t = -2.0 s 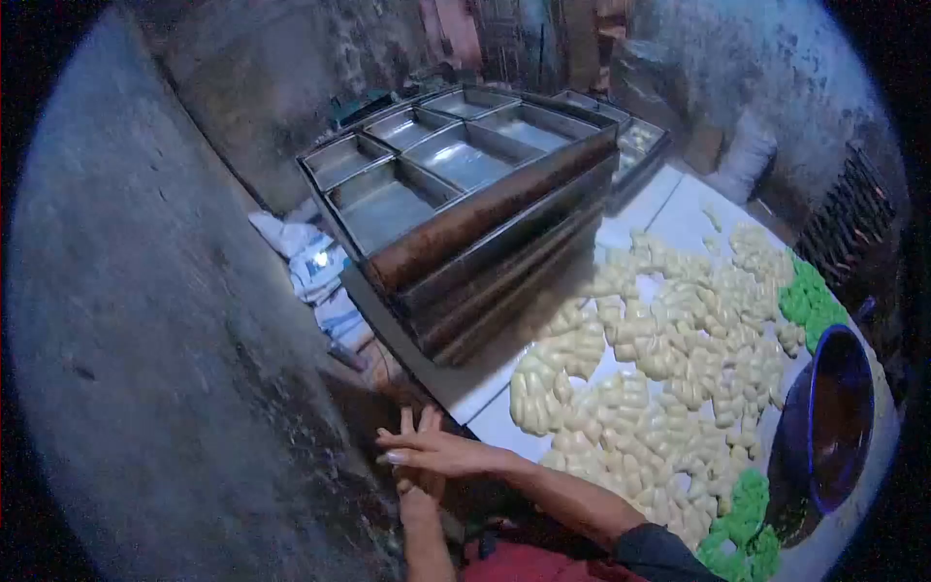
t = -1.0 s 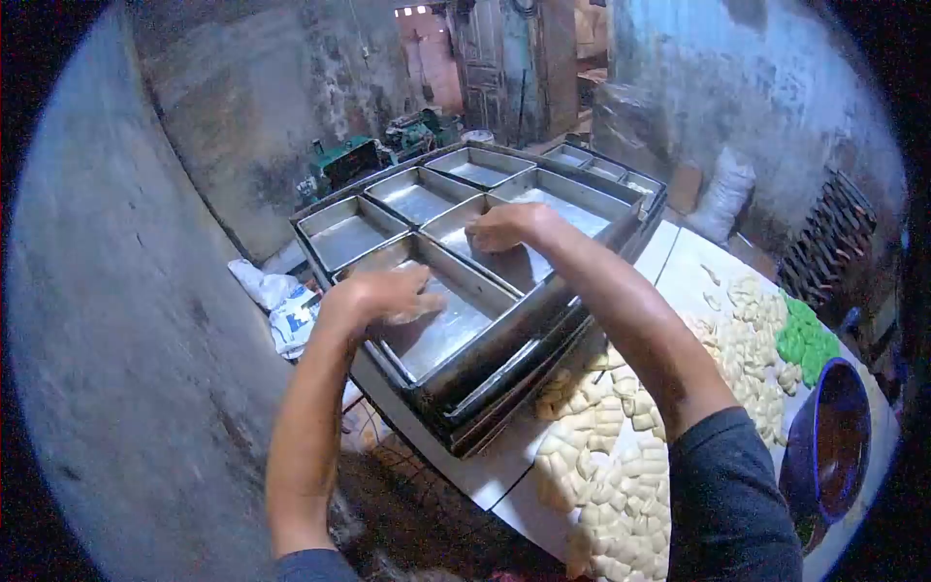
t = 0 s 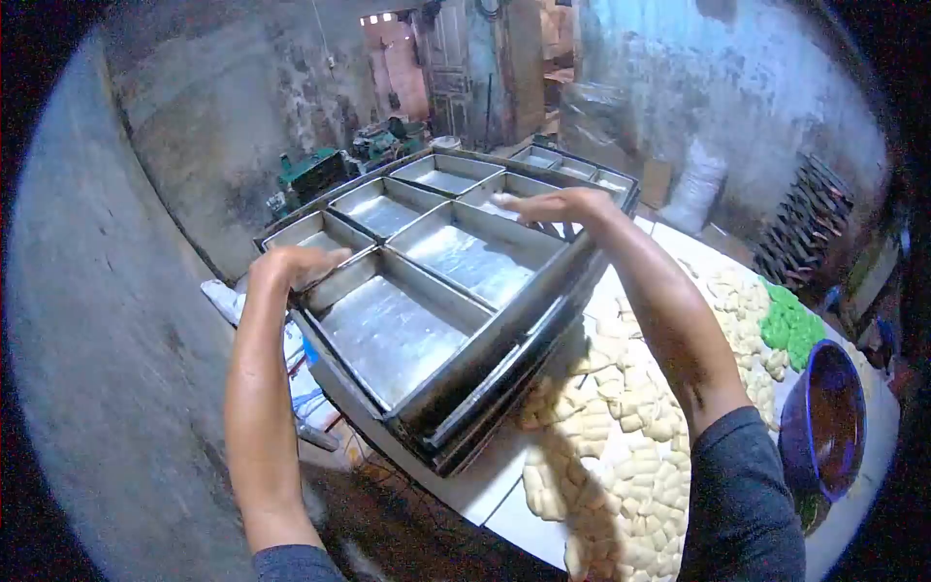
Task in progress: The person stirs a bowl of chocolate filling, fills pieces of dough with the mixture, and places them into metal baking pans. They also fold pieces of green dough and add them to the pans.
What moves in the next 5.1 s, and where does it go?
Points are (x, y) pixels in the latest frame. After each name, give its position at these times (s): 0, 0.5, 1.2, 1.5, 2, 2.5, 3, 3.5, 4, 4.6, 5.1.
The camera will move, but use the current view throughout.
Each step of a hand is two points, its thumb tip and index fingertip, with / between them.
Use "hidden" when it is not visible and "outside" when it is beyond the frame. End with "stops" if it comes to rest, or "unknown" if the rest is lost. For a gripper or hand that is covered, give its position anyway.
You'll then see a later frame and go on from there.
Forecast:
left hand: (347, 259)/(319, 266) (361, 212)/(344, 215) (380, 220)/(364, 220) (381, 188)/(371, 184) (314, 269)/(337, 245) (535, 502)/(524, 467) (440, 545)/(420, 512) (434, 545)/(425, 525) (489, 550)/(483, 527) (699, 523)/(696, 516) (737, 504)/(739, 495)
right hand: (500, 201)/(529, 220) (481, 224)/(510, 231) (496, 231)/(519, 236) (512, 225)/(518, 221) (290, 342)/(347, 240) (329, 526)/(316, 484) (453, 483)/(408, 507) (445, 531)/(415, 524) (566, 502)/(567, 476) (736, 536)/(742, 525) (754, 529)/(766, 518)

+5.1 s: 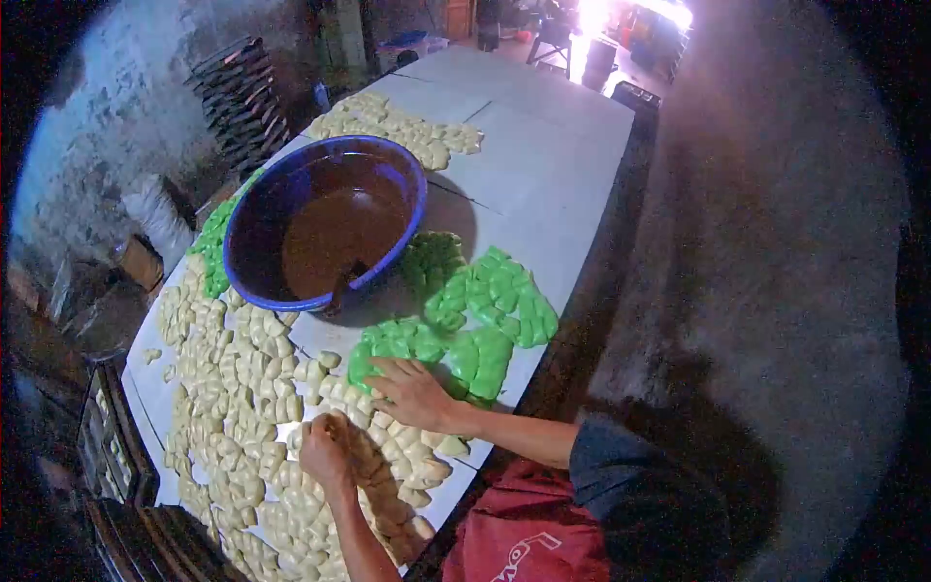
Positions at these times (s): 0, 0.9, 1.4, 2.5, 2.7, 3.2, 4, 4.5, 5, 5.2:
long dark stirring spoon: (342, 288) (342, 288) (342, 288) (310, 218) (340, 197) (351, 169) (329, 166) (325, 236) (271, 244) (369, 177)
cream dough piece: (329, 425) (328, 436) (307, 427) (317, 329) (322, 320) (321, 320) (319, 315) (320, 316) (309, 323) (314, 323)
left hand: (338, 424)/(327, 421) (319, 444)/(318, 441) (288, 415)/(296, 403) (282, 301)/(296, 309) (281, 293)/(295, 304) (281, 296)/(290, 307) (277, 290)/(290, 304) (281, 289)/(294, 302) (279, 296)/(294, 305) (281, 298)/(295, 308)
right hand: (377, 404)/(370, 381) (332, 440)/(323, 426) (326, 323)/(316, 286) (297, 166)/(306, 192) (312, 158)/(337, 183) (323, 128)/(327, 145) (301, 143)/(313, 168) (292, 181)/(304, 207) (247, 183)/(269, 211) (351, 114)/(349, 139)

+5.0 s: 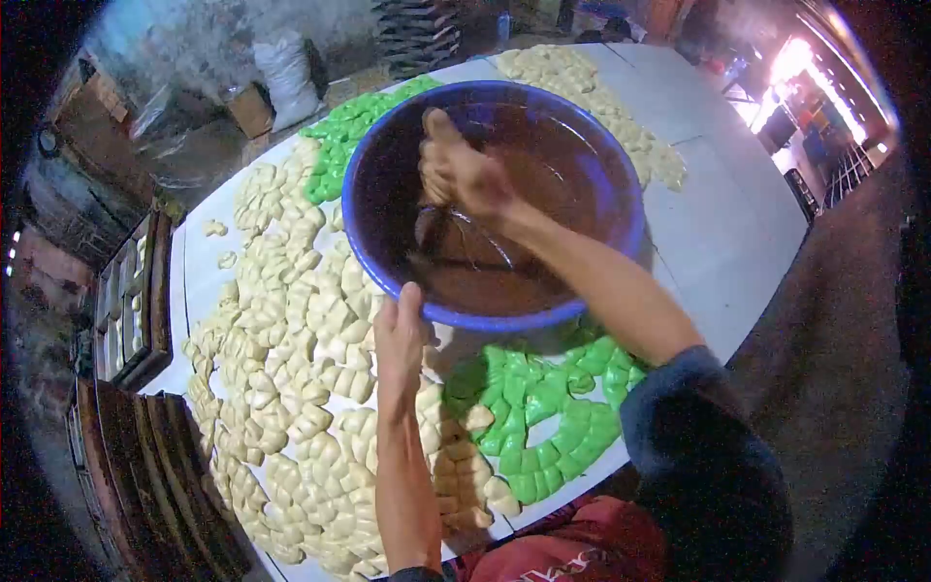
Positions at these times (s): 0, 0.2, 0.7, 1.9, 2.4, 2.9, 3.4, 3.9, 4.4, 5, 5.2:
long dark stirring spoon: (433, 221) (589, 182) (549, 187) (409, 221) (520, 224) (505, 239) (607, 160) (603, 188) (629, 208) (615, 180) (615, 180)
cream dough piece: (435, 336) (440, 334) (450, 336) (433, 328) hidden hidden hidden hidden (427, 360) (472, 418) (473, 421)
left hand: (409, 284)/(424, 299) (410, 284)/(422, 299) (413, 284)/(420, 302) (410, 281)/(428, 294) (409, 284)/(428, 300) (407, 283)/(426, 301) (408, 282)/(425, 301) (406, 281)/(424, 303) (383, 325)/(428, 325) (461, 419)/(458, 395) (458, 428)/(448, 410)
right hand: (432, 115)/(449, 171) (611, 92)/(592, 121) (568, 137)/(564, 162) (373, 121)/(404, 161) (423, 175)/(447, 194) (442, 215)/(466, 238) (616, 88)/(608, 101) (627, 122)/(618, 168) (688, 142)/(675, 157) (473, 421)/(464, 393) (480, 426)/(472, 407)

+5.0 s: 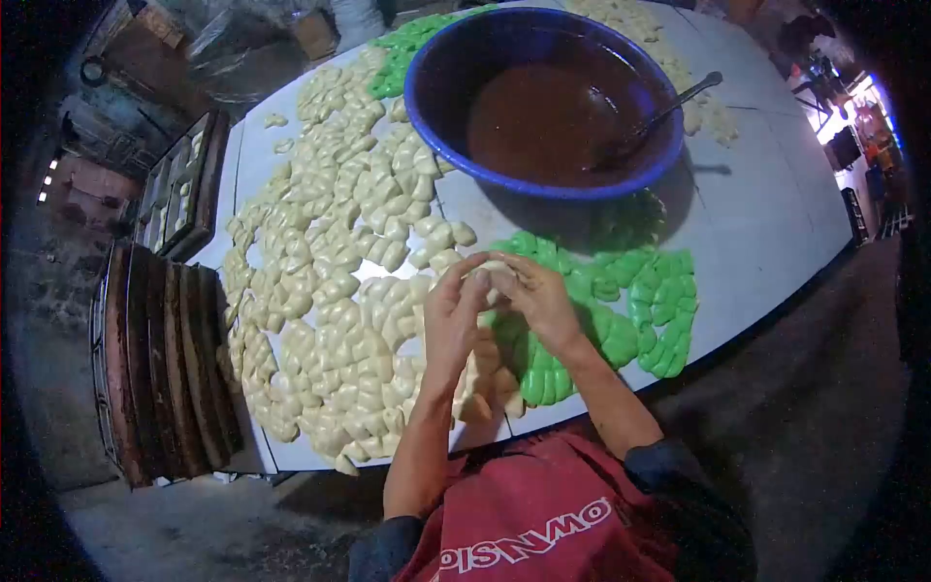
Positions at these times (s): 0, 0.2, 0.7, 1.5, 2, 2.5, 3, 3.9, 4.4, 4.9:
cream dough piece: (495, 279) (495, 282) (499, 282) (528, 176) (496, 145) (387, 289) (297, 363) (264, 392) (280, 407) (267, 435)
left hand: (483, 274)/(485, 255) (479, 284)/(473, 269) (496, 275)/(481, 228) (457, 299)/(456, 281) (454, 300)/(455, 281) (362, 301)/(383, 292) (290, 373)/(298, 357) (260, 403)/(262, 385) (265, 421)/(271, 401) (259, 430)/(271, 424)
right hand: (495, 280)/(491, 257) (501, 287)/(496, 270) (508, 270)/(504, 255) (527, 178)/(527, 179) (483, 120)/(489, 132) (393, 263)/(388, 258) (305, 371)/(304, 362) (281, 408)/(262, 394) (272, 402)/(275, 396) (268, 442)/(249, 433)

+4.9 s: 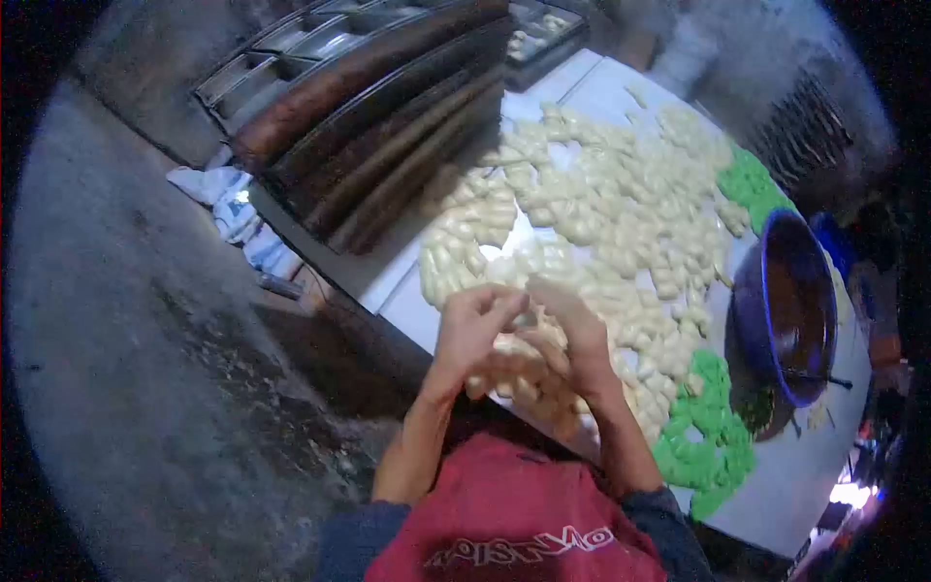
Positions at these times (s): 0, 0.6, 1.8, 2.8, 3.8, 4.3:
cream dough piece: (529, 311) (219, 31) hidden hidden hidden hidden
cream dough piece: hidden hidden hidden (615, 433) (670, 355) (793, 324)
left hand: (519, 297)/(521, 301) (178, 190)/(189, 173) (220, 98)/(230, 75) (452, 340)/(464, 329) (686, 347)/(686, 318) (710, 370)/(715, 335)
right hand: (533, 320)/(533, 295) (196, 25)/(213, 17) (584, 226)/(589, 225) (609, 434)/(617, 418) (669, 355)/(675, 343) (806, 319)/(802, 316)

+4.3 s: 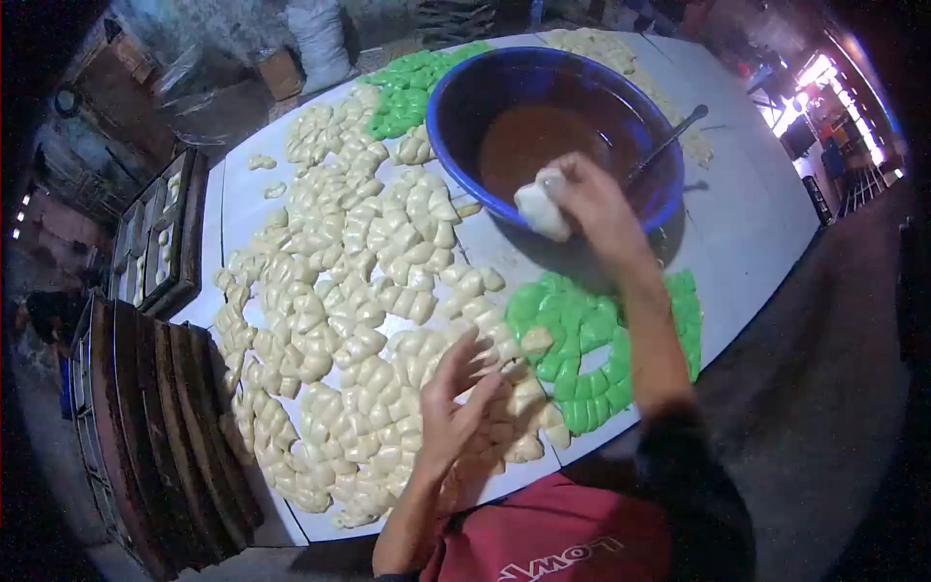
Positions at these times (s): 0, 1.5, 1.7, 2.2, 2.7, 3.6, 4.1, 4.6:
cream dough piece: hidden (134, 538) (134, 538) (134, 538) (134, 538) (134, 538) (138, 548) (104, 538)
cream dough piece: (541, 208) (331, 408) (306, 432) (270, 465) (294, 487) (118, 549) hidden hidden
left hand: (497, 377)/(471, 332) (303, 427)/(315, 411) (296, 450)/(298, 433) (263, 488)/(260, 465) (279, 508)/(274, 490) unknown
right hand: (550, 183)/(544, 181) (342, 436)/(318, 396) (312, 451)/(303, 435) (288, 491)/(260, 470) (268, 492)/(268, 486) (121, 563)/(113, 544) (117, 513)/(113, 502) unknown

